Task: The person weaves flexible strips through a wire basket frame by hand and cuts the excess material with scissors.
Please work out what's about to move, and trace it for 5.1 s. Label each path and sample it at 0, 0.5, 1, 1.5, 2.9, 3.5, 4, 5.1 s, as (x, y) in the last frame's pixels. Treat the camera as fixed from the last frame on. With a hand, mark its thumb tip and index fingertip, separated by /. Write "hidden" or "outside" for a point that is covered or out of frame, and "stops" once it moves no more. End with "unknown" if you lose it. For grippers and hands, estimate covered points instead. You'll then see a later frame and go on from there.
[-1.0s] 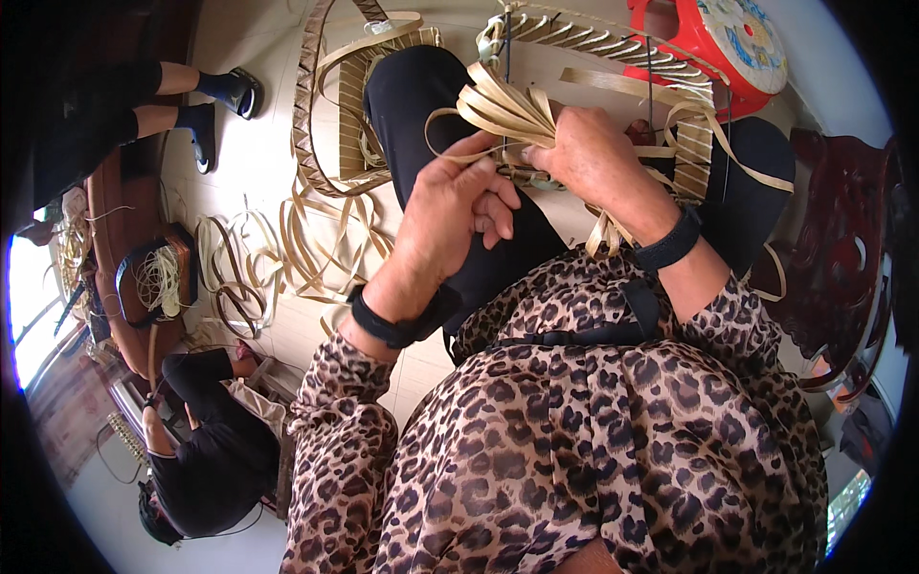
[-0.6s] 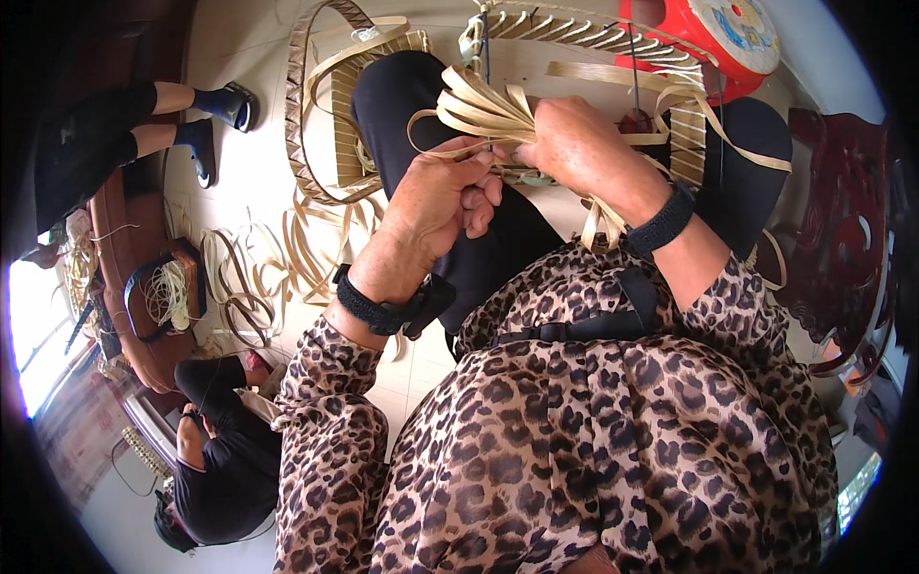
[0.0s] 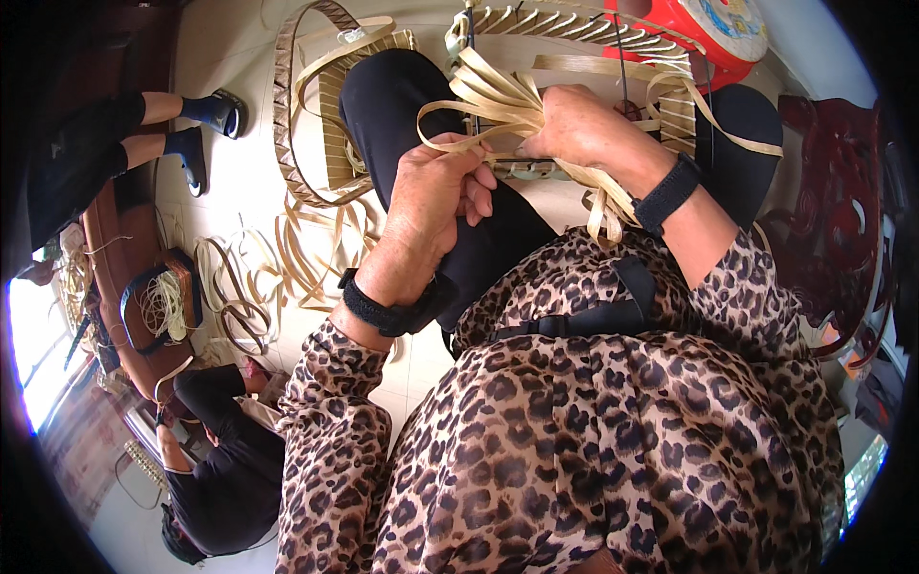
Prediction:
bundle of tan weaving strips: (531, 118) (527, 128) (550, 118) (511, 209) (557, 160) (561, 163) (558, 166) (548, 173)
left hand: (486, 133)/(496, 139) (498, 149)/(515, 146) (482, 153)/(497, 152) (486, 152)/(497, 151) (492, 126)/(504, 139) (484, 135)/(498, 143) (480, 134)/(495, 140) (480, 153)/(483, 155)
right hand: (532, 142)/(544, 117) (536, 154)/(548, 134) (550, 138)/(570, 128) (537, 182)/(535, 172) (541, 190)/(523, 161) (544, 182)/(525, 162) (541, 188)/(522, 166) (527, 199)/(525, 172)

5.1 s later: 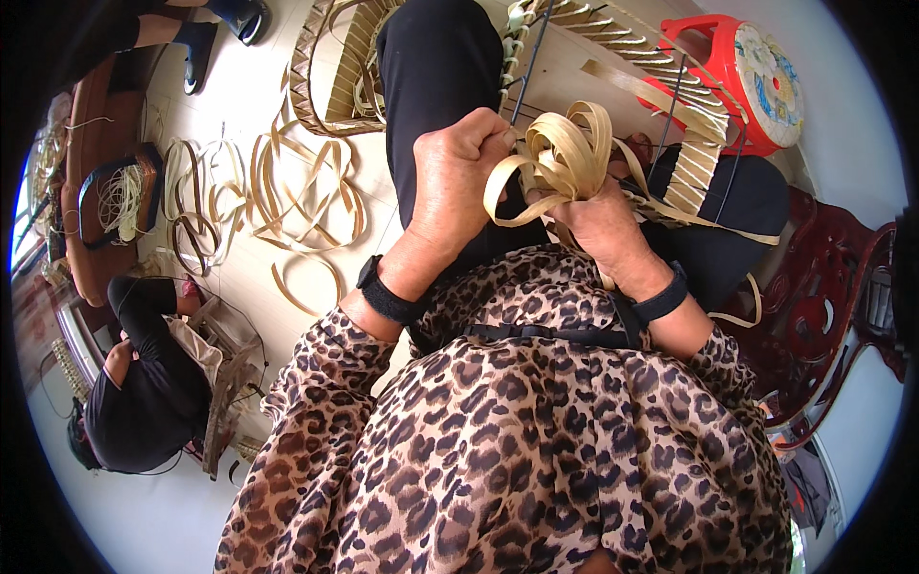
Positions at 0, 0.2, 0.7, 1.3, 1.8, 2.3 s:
bundle of tan weaving strips: (572, 172) (570, 174) (584, 152) (612, 154) (601, 160) (598, 161)
left hand: (516, 127)/(517, 131) (518, 116)/(520, 120) (532, 113)/(532, 121) (535, 135)/(538, 133) (545, 130)/(535, 135) (535, 137)/(545, 148)
right hand: (543, 191)/(548, 164) (545, 195)/(545, 163) (561, 164)/(545, 155) (602, 84)/(575, 94) (592, 82)/(567, 93) (590, 84)/(567, 97)

